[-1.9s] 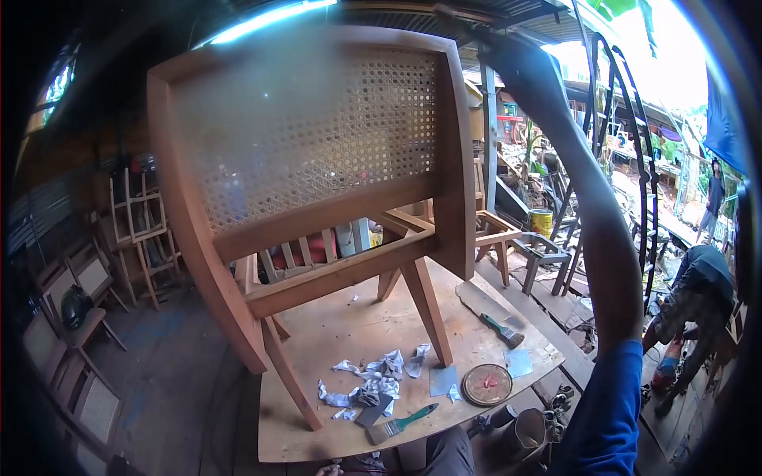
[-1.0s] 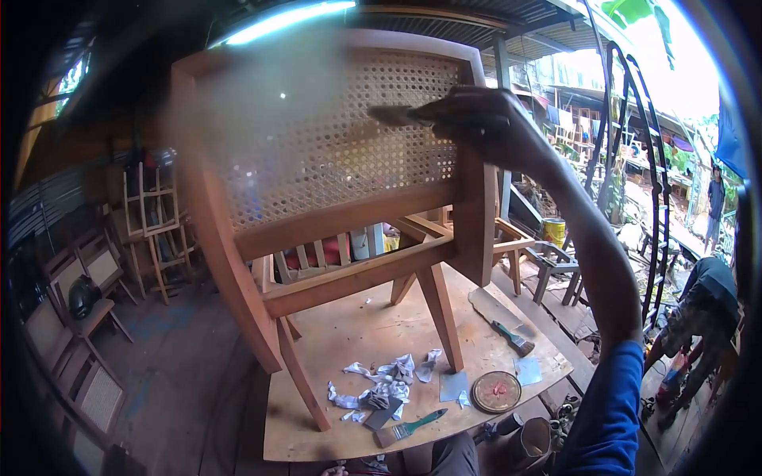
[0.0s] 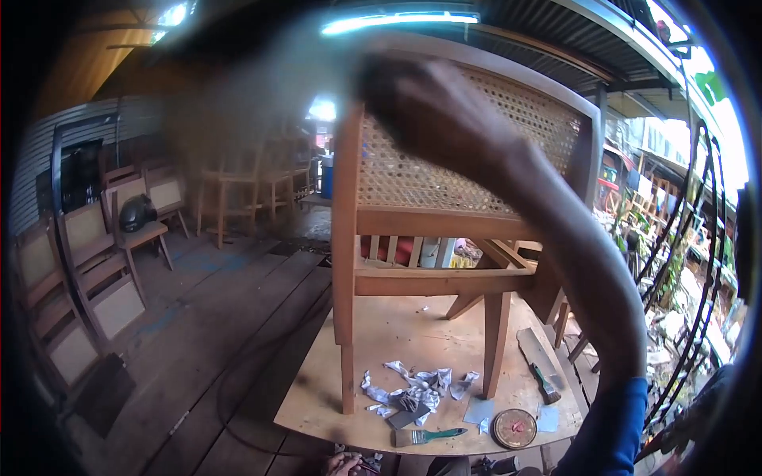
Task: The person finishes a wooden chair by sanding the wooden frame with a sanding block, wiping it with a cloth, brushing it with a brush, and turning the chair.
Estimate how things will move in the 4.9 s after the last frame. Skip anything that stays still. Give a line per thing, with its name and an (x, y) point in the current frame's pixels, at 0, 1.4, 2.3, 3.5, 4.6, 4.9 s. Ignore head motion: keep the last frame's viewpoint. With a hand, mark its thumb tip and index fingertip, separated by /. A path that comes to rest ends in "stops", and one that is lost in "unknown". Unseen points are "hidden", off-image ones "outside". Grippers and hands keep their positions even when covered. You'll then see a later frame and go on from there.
green-handled paintbrush: (371, 83) (630, 113) (626, 190) (536, 336) (561, 188) (565, 168)
right hand: (375, 101)/(362, 94) (636, 111)/(631, 107) (640, 195)/(639, 190) (546, 334)/(543, 334) (562, 185)/(563, 184) (565, 170)/(571, 171)

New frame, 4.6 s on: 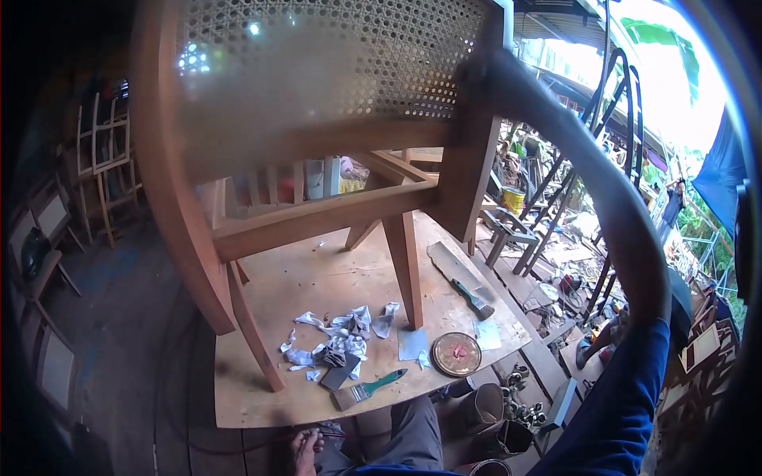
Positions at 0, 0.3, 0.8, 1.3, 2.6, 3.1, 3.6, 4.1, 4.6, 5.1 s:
green-handled paintbrush: (467, 79) (473, 51) (476, 97) (430, 183) outside (171, 44) (236, 306) (265, 392) (259, 377) (291, 367)
left hand: (315, 432)/(316, 432) (318, 431)/(319, 431) (313, 433)/(315, 432) (311, 439)/(313, 439) (299, 434)/(301, 433) (296, 443)/(299, 442) (290, 446)/(293, 444) (291, 447)/(294, 447) (293, 450)/(298, 452) (297, 453)/(300, 453)
right hand: (468, 74)/(469, 74) (475, 53)/(482, 54) (471, 110)/(476, 106) (426, 201)/(430, 199) outside outside/(196, 22) (253, 293)/(249, 279) (262, 389)/(246, 382) (271, 382)/(248, 371) (291, 380)/(276, 368)

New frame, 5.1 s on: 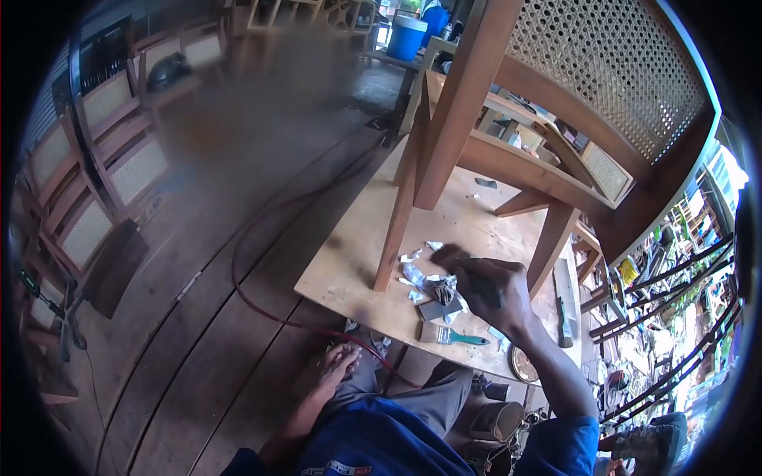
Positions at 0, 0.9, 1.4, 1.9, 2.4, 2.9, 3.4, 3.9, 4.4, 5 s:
green-handled paintbrush: (469, 271) hidden outside (460, 232) hidden hidden (586, 58) (598, 92) (512, 187) (484, 193)
left hand: (357, 353)/(358, 355) (363, 346)/(365, 346) (362, 347)/(363, 346) (358, 348)/(360, 349) (366, 344)/(368, 345) (368, 334)/(370, 333) (360, 344)/(363, 342) (365, 343)/(366, 341) (362, 346)/(364, 345) (360, 348)/(363, 347)
right hand: (459, 282)/(455, 264) outside outside (469, 232)/(445, 210) unknown

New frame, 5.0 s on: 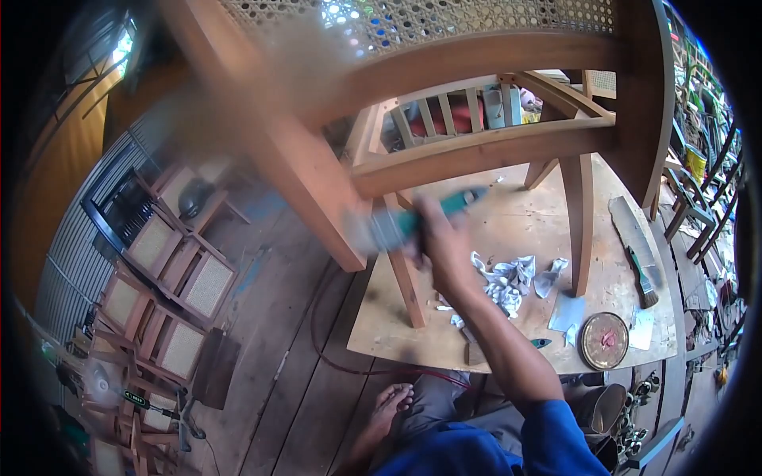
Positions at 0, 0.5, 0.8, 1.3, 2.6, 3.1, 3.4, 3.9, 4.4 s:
green-handled paintbrush: (405, 224) (430, 282) (428, 280) outside hidden (140, 97) hidden hidden hidden
left hand: (404, 389)/(410, 386) (406, 393)/(411, 391) (405, 392)/(409, 389) (403, 394)/(408, 392) (411, 387)/(415, 386) (410, 386)/(413, 386) (415, 385)/(419, 386) (421, 383)/(424, 384) (421, 382)/(424, 384)
right hand: (424, 196)/(416, 225) (454, 253)/(435, 278) (431, 258)/(419, 272) outside (131, 21)/(138, 2) (135, 143)/(158, 114) unknown

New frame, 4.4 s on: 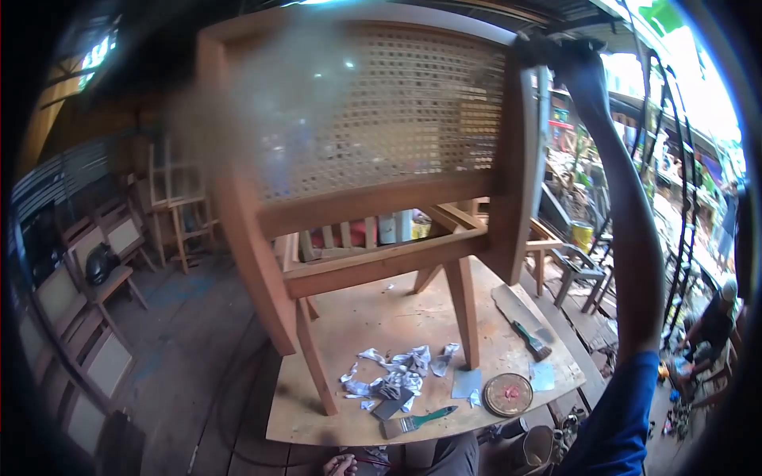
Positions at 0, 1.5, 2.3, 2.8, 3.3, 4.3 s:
green-handled paintbrush: (550, 51) (481, 86) (466, 301) (526, 213) (583, 94) (240, 231)
right hand: (547, 44)/(550, 54) (474, 99)/(476, 100) (470, 302)/(470, 302) unknown

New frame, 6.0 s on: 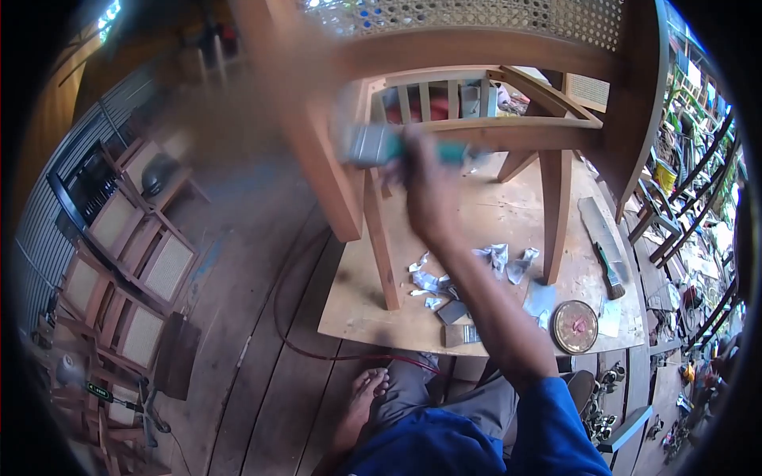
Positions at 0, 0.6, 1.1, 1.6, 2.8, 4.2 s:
green-handled paintbrush: (399, 146) (503, 325) (529, 388) (529, 381) (468, 294) (594, 189)

